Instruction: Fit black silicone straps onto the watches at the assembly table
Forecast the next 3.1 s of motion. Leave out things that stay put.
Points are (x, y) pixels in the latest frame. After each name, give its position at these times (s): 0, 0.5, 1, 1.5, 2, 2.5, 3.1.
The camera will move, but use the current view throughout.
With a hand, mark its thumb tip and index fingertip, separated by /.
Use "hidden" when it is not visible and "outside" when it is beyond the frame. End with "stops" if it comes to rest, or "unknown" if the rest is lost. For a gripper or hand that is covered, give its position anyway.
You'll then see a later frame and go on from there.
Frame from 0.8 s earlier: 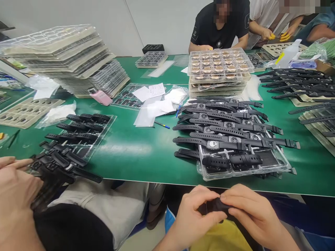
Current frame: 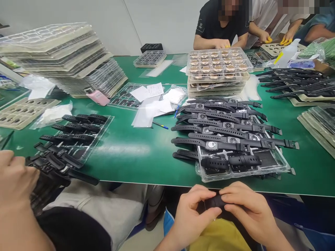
black watch with silicone strap: (215, 204) (216, 210) (217, 217) (229, 230) (249, 237) (257, 228) (257, 216)
left hand: (220, 212)/(217, 198) (222, 218)/(221, 203) (227, 229)/(223, 211) (225, 234)/(232, 221) (238, 235)/(243, 234) (243, 215)/(249, 216) (239, 204)/(247, 203)
right hand: (225, 204)/(220, 202) (225, 210)/(220, 208) (227, 221)/(221, 218) (230, 233)/(223, 217) (244, 226)/(238, 211) (256, 212)/(240, 202) (262, 192)/(238, 197)

